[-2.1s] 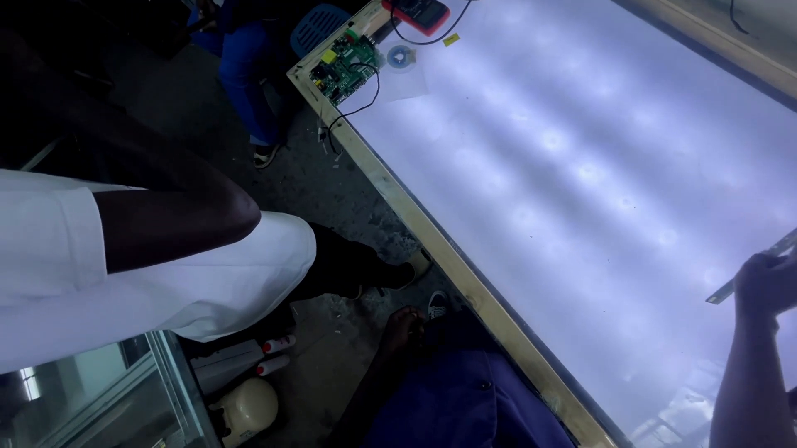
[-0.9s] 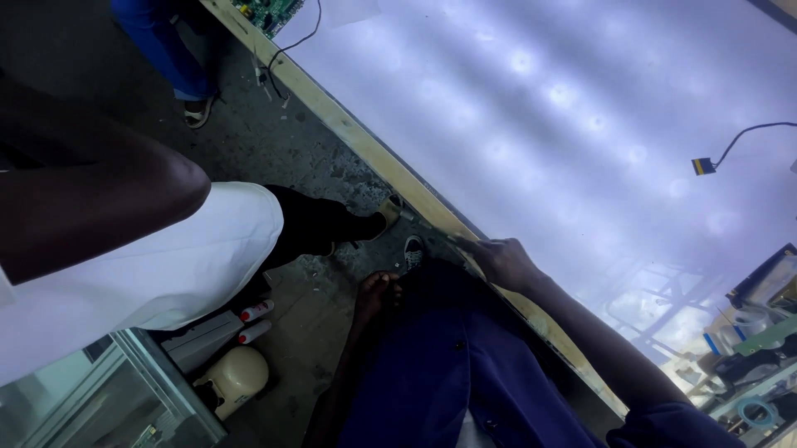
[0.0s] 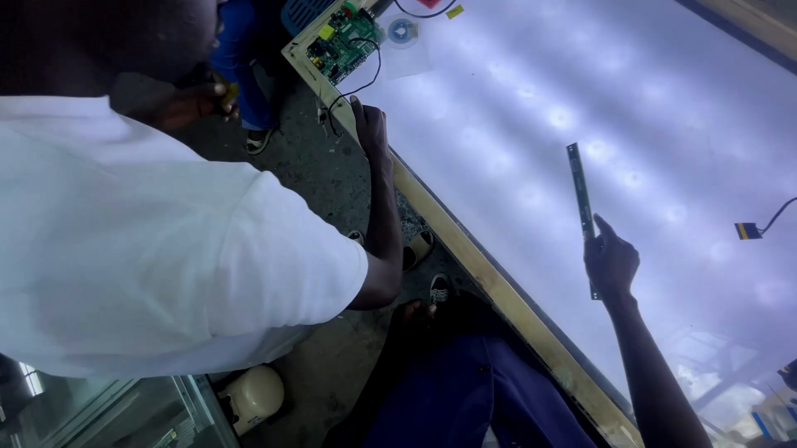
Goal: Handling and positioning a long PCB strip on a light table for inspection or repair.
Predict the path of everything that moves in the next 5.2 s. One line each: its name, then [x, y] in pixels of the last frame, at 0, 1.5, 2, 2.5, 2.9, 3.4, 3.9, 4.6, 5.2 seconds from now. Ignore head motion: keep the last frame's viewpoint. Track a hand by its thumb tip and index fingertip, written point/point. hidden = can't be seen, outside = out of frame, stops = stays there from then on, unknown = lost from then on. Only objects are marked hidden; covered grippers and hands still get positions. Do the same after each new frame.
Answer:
long green PCB strip: [584, 220] [633, 257] stops
clear plastic bag with tape reel: [405, 44] [405, 44] [502, 281] [304, 435] [144, 420] [149, 393] hidden hidden hidden
left hand: [435, 305]/[433, 317] [368, 377]/[373, 381] [367, 388]/[372, 395] [305, 410]/[320, 424] [278, 444]/[283, 447] [279, 414]/[283, 416] [336, 345]/[329, 353] [372, 349]/[373, 350] [398, 340]/[399, 346]
right hand: [590, 235]/[594, 217] [443, 36]/[440, 28] [509, 220]/[500, 227] [335, 437]/[320, 444] [122, 440]/[124, 445] [303, 375]/[298, 369] [510, 354]/[508, 335] [508, 309]/[509, 306] [526, 438]/[523, 435]

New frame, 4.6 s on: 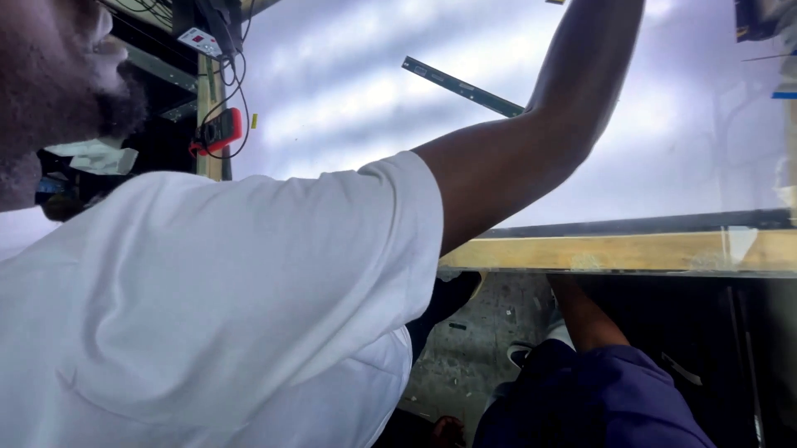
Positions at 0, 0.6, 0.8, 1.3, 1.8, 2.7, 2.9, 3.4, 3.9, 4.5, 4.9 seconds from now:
long green PCB strip: [476, 93] [476, 93] [476, 93] [476, 93] [451, 91] [413, 106] [413, 104] [381, 123] [364, 129] [360, 146] [365, 145]
dark blue cloth: hidden [517, 403] [578, 334] [635, 204] [598, 206] outside outside [513, 140] outside [311, 96] [324, 45]
left hand: [452, 419]/[455, 418] [453, 388]/[457, 393] [443, 380]/[447, 389] [390, 323]/[389, 326] [477, 153]/[485, 122] [426, 156]/[427, 123] [426, 154]/[426, 120] [397, 160]/[402, 152] [385, 167]/[377, 173] [382, 187]/[372, 189] [386, 185]/[377, 192]
right hand: [516, 258]/[517, 254] [564, 375]/[556, 374] [651, 281]/[658, 266] [559, 172]/[575, 122] [532, 187]/[532, 137] outside outside [465, 154]/[447, 113] outside [284, 133]/[267, 130] [289, 80]/[278, 67]

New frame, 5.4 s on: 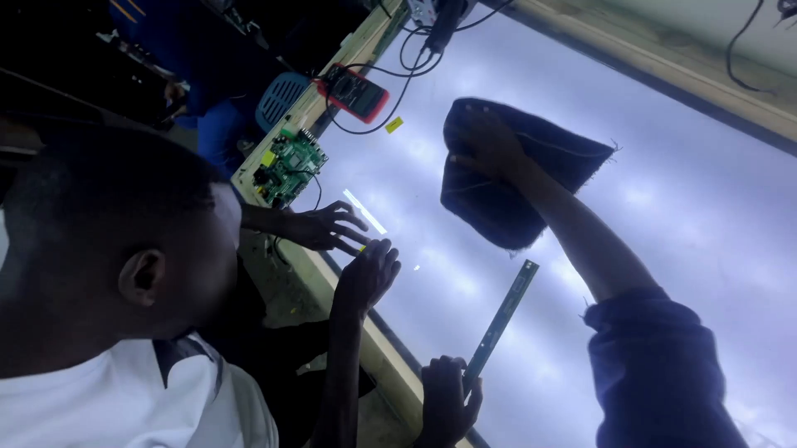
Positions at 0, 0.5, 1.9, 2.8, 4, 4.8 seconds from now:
long green PCB strip: [497, 327] [485, 322] outside outside outside hidden
dark blue cloth: [513, 168] [666, 184] outside outside hidden hidden
left hand: [476, 381]/[465, 372] [474, 371]/[464, 359] outside outside outside outside
right hand: [454, 163]/[449, 132] [637, 135]/[670, 98] outside outside outside unknown

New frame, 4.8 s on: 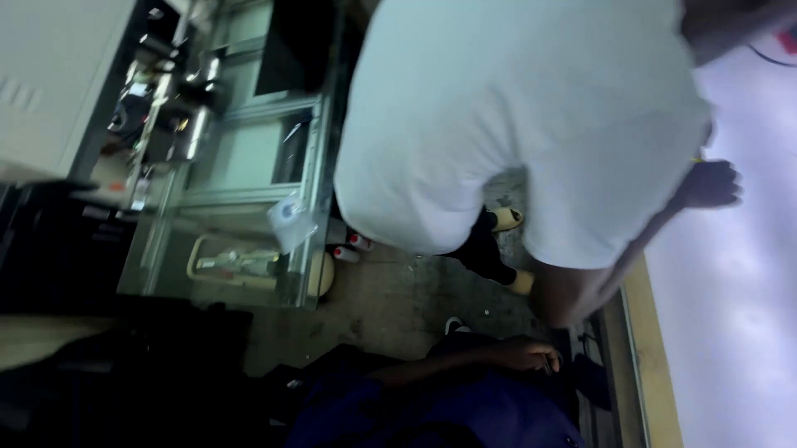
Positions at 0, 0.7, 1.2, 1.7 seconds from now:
left hand: [543, 359]/[558, 370] [349, 282]/[347, 300] [308, 249]/[307, 269] [288, 200]/[291, 212]

